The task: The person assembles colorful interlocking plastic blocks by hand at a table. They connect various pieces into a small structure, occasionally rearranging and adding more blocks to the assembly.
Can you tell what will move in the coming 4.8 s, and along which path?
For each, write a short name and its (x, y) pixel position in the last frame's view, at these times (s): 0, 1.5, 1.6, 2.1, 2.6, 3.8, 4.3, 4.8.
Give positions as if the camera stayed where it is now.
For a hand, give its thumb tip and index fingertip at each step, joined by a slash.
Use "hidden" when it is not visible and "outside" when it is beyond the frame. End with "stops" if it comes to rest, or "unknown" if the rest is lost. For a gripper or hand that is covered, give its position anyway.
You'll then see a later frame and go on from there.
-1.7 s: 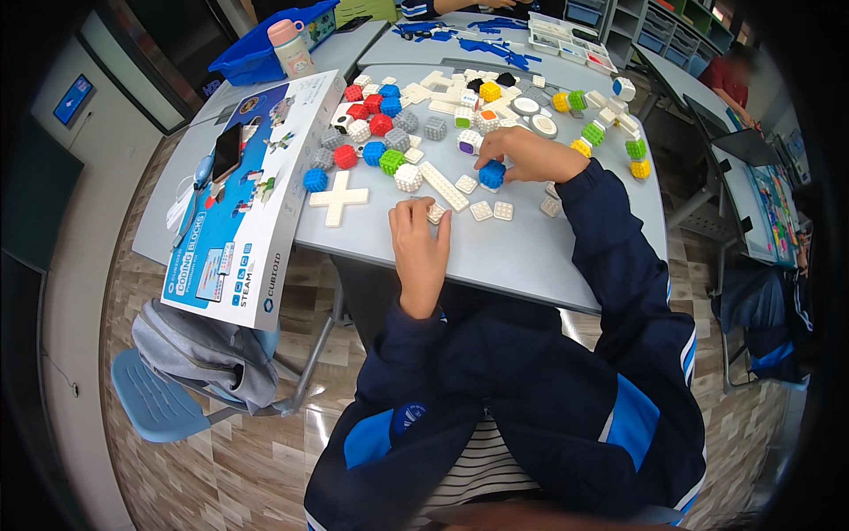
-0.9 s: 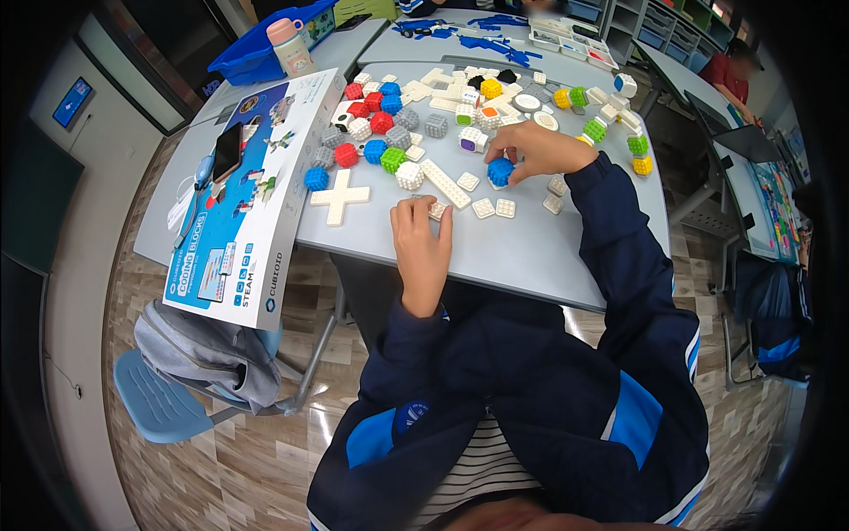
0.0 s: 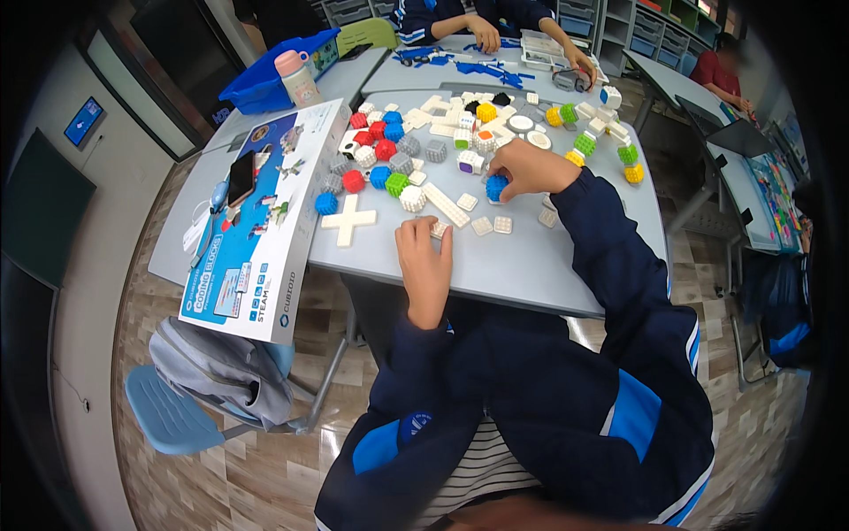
blue studded block: (497, 187) (469, 197) (469, 196) (481, 192) stops
white studded block: (413, 198) (413, 198) (413, 198) (413, 198) (413, 198) (482, 205) stops
right hand: (504, 199)/(493, 175) (482, 198)/(460, 188) (482, 199)/(460, 187) (488, 200)/(473, 171) (484, 188)/(480, 165) (488, 193)/(486, 168) stops

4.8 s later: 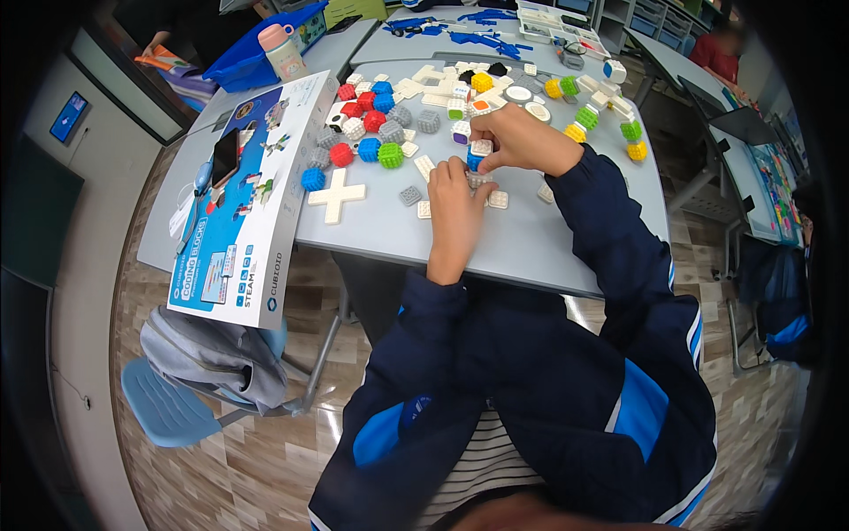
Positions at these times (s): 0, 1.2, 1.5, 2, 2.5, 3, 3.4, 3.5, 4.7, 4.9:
blue studded block: (478, 159) (476, 177) (503, 148) (502, 172) (523, 151) (529, 98) (511, 83) (506, 83) (521, 73) (609, 33)
white studded block: (478, 181) (475, 197) (497, 174) (500, 195) (516, 176) (524, 121) (510, 105) (505, 105) (515, 95) (589, 57)
white studded block: hidden hidden hidden hidden hidden (500, 120) (500, 120) (500, 120) (510, 110) (571, 79)
left hand: (491, 187)/(466, 172) (480, 212)/(462, 186) stops
right hand: (485, 172)/(480, 142) (491, 191)/(481, 161) (509, 162)/(506, 131) (516, 186)/(505, 156) (531, 165)/(526, 135) (530, 101)/(524, 74) (515, 85)/(500, 61) (511, 86)/(493, 63) (527, 80)/(514, 50) (617, 44)/(615, 11)

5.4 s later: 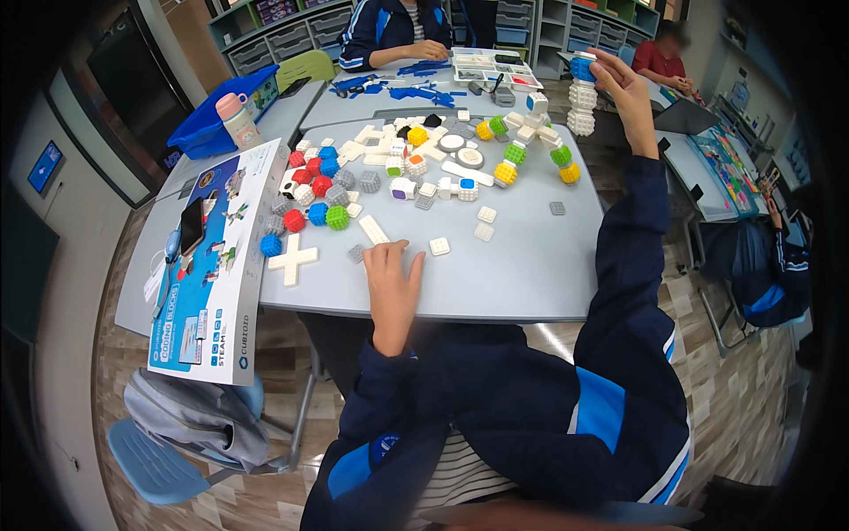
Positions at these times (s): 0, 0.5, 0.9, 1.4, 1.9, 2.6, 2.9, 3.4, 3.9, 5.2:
blue studded block: (584, 68) (558, 49) (547, 45) (545, 45) (544, 45) (515, 137) (495, 181) (492, 190) (494, 188) (551, 44)
white studded block: (582, 94) (552, 71) (543, 67) (541, 67) (542, 68) (519, 171) (490, 206) (487, 213) (488, 211) (545, 67)
white studded block: (581, 121) (546, 91) (541, 87) (540, 87) (540, 89) (523, 200) (486, 225) (483, 229) (486, 228) (540, 87)
left hand: (420, 257)/(406, 244) (419, 259)/(406, 247) (514, 180)/(501, 151) (546, 115)/(525, 98) (545, 113)/(529, 103) (481, 195)/(465, 170) (473, 249)/(464, 223) (479, 248)/(472, 227) (473, 244)/(465, 222) (549, 116)/(526, 95)
right hand: (593, 65)/(588, 48) (565, 47)/(562, 32) (554, 44)/(552, 29) (551, 45)/(550, 29) (553, 47)/(550, 31) (523, 137)/(509, 110) (495, 186)/(497, 159) (494, 199)/(497, 171) (493, 199)/(499, 173) (542, 77)/(542, 54)

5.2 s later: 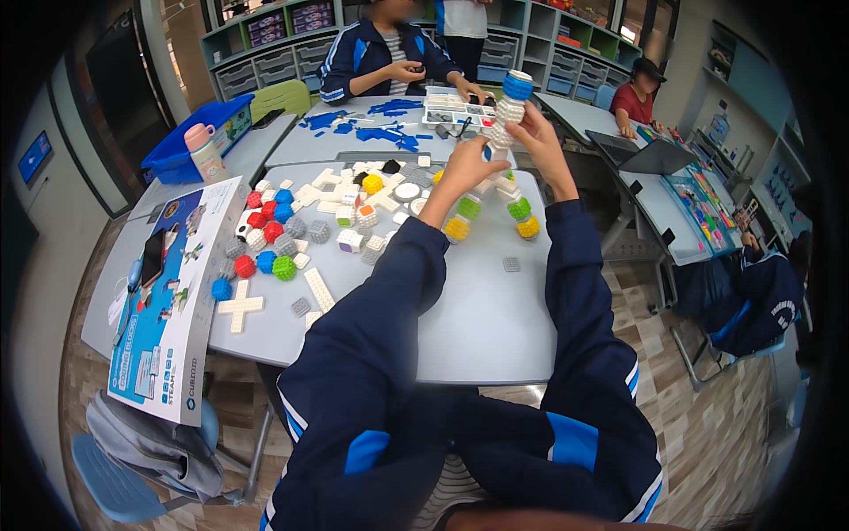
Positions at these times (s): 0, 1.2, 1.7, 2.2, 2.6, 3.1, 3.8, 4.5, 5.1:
blue studded block: (517, 86) (515, 85) (515, 86) (491, 80) (466, 71) (463, 70) (457, 68) (464, 70) (463, 72)
white studded block: (509, 112) (508, 111) (508, 112) (488, 106) (466, 99) (463, 98) (458, 95) (463, 99) (463, 99)
white studded block: (501, 134) (502, 136) (503, 137) (484, 132) (464, 123) (463, 121) (457, 119) hidden hidden
left hand: (510, 164)/(489, 141) (512, 160)/(494, 154) (513, 163)/(493, 147) (496, 154)/(481, 133) (473, 138)/(468, 130) (473, 138)/(466, 133) (465, 137)/(460, 130) (456, 140)/(453, 127) (455, 148)/(456, 135)
right hand: (505, 123)/(507, 97) (504, 128)/(508, 102) (512, 146)/(522, 141) (493, 207)/(503, 182) (484, 192)/(489, 182) (485, 197)/(490, 178) (479, 193)/(485, 175) (455, 117)/(485, 104) (457, 120)/(479, 122)

